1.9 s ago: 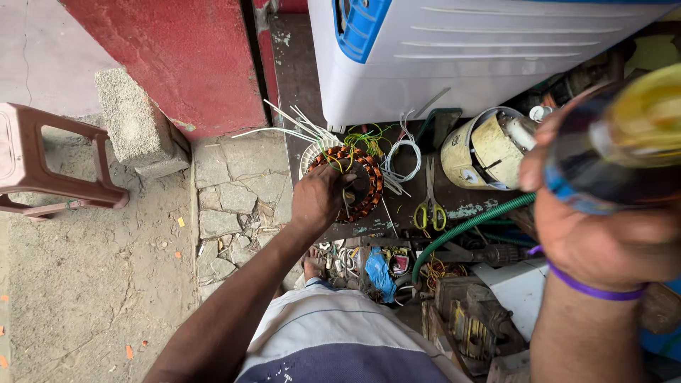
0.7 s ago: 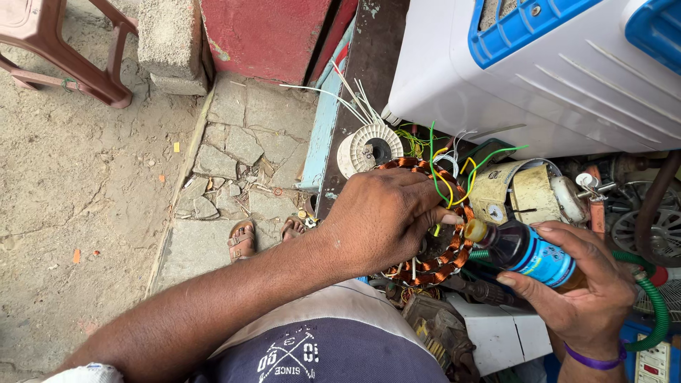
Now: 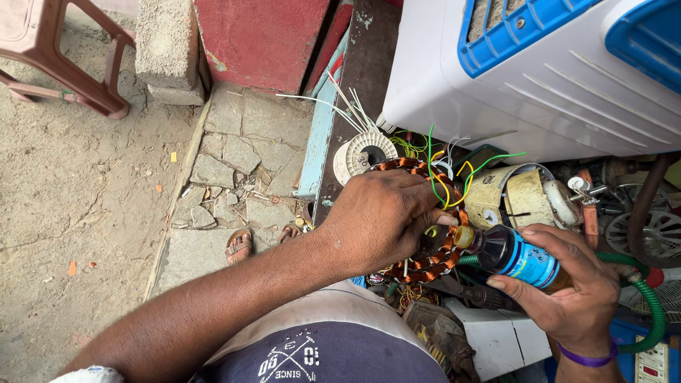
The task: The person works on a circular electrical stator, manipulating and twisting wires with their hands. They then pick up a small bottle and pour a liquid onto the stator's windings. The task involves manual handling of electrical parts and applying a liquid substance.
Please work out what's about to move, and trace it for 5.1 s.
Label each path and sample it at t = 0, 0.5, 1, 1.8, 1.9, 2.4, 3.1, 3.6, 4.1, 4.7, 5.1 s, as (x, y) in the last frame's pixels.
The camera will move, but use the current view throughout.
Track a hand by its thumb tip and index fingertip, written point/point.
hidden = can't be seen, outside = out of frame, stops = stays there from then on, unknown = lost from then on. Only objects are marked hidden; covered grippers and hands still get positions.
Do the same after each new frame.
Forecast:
copper-wound circular stator: (410, 219) (413, 202) (421, 202) (411, 208) (412, 211) (416, 217) (413, 218) (380, 193) (377, 168) stops
small bottle with blue label: (518, 256) (530, 267) (523, 271) (527, 262) (537, 256) (520, 237) (532, 240) (482, 294) (456, 276) (423, 221) (425, 223)
left hand: (446, 225)/(418, 217) (433, 205)/(439, 187) (438, 205)/(452, 179) (436, 219)/(428, 207) (425, 219)/(428, 206) (427, 230)/(445, 211) (423, 232)/(440, 214) (375, 192)/(395, 182) (380, 165)/(388, 159) (381, 180)/(399, 162) (387, 176)/(396, 162)
right hand: (495, 278)/(529, 235) (514, 290)/(547, 245) (497, 294)/(531, 248) (508, 279)/(536, 237) (515, 273)/(543, 234) (495, 252)/(526, 215) (515, 258)/(542, 220) (495, 307)/(488, 276) (460, 286)/(456, 261) (408, 235)/(426, 207) (411, 236)/(428, 209)

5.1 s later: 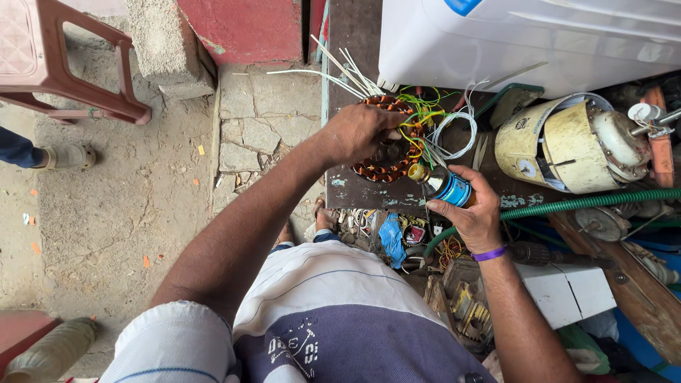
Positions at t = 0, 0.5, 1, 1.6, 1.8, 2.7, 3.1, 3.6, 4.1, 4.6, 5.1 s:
small bottle with blue label: (446, 186) (431, 179) (421, 169) (428, 168) (427, 171) (476, 237) (490, 225) (496, 206) (466, 156) (472, 163) (472, 163)
small white bottle cap: hidden hidden (255, 232) (261, 228) hidden hidden hidden hidden hidden (366, 193) (477, 172)
left hand: (393, 141)/(402, 123) (380, 130)/(387, 105) (270, 234)/(267, 223) (279, 223)/(282, 225) (289, 229)/(294, 223) (360, 177)/(372, 157) (361, 175)/(366, 162) (353, 177)/(354, 167) (349, 179)/(341, 153) (363, 194)/(359, 196) (322, 225)/(316, 226)
right hand: (430, 204)/(448, 170) (418, 198)/(437, 162) (414, 190)/(428, 150) (418, 190)/(431, 151) (418, 191)/(431, 154) (487, 249)/(467, 230) (501, 241)/(480, 215) (469, 214)/(492, 190) (440, 164)/(473, 148) (367, 222)/(377, 195) (471, 175)/(476, 166)

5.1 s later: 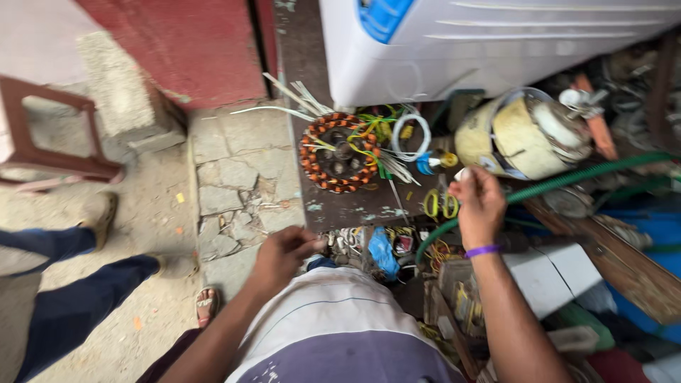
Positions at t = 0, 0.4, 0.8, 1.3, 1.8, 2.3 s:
copper-wound circular stator: (338, 152) (338, 152) (338, 152) (338, 152) (338, 152) (369, 148)
small white bottle cap: (462, 174) (490, 159) (479, 164) (470, 163) (472, 168) (472, 168)
left hand: (319, 246)/(314, 247) (282, 251)/(284, 250) (302, 250)/(303, 249) (309, 245)/(313, 245) (301, 232)/(306, 231) (300, 240)/(305, 241)
right hand: (458, 178)/(462, 169) (484, 162)/(494, 151) (480, 169)/(480, 153) (459, 169)/(477, 147) (358, 157)/(371, 145) (383, 150)/(383, 136)

